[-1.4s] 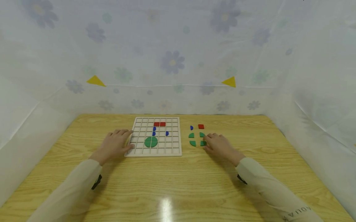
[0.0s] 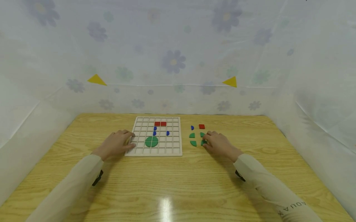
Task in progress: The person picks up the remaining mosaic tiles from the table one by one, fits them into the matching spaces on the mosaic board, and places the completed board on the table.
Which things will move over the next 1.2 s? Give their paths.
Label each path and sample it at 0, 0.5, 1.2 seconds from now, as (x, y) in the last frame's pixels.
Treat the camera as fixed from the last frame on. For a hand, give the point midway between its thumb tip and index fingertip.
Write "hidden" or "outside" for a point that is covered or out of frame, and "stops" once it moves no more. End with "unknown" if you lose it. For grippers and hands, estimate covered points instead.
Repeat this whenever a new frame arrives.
green quarter-circle tile: (204, 142) (200, 138) (182, 139)
right hand: (204, 144) (199, 141) (183, 141)

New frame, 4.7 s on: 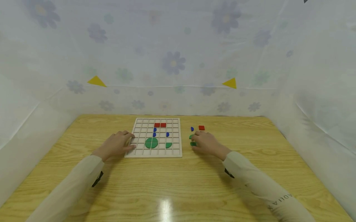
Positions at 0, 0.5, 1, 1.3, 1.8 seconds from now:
green quarter-circle tile: (194, 144) (193, 144) (193, 144) (193, 143) (186, 141)

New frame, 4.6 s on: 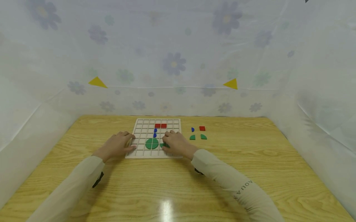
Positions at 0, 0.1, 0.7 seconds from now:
right hand: (165, 147) (165, 146) (175, 140)

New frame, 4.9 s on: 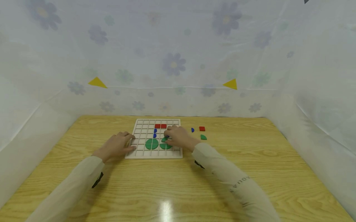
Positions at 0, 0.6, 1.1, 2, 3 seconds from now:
right hand: (166, 140) (165, 140) (165, 141) (166, 140) (187, 137)

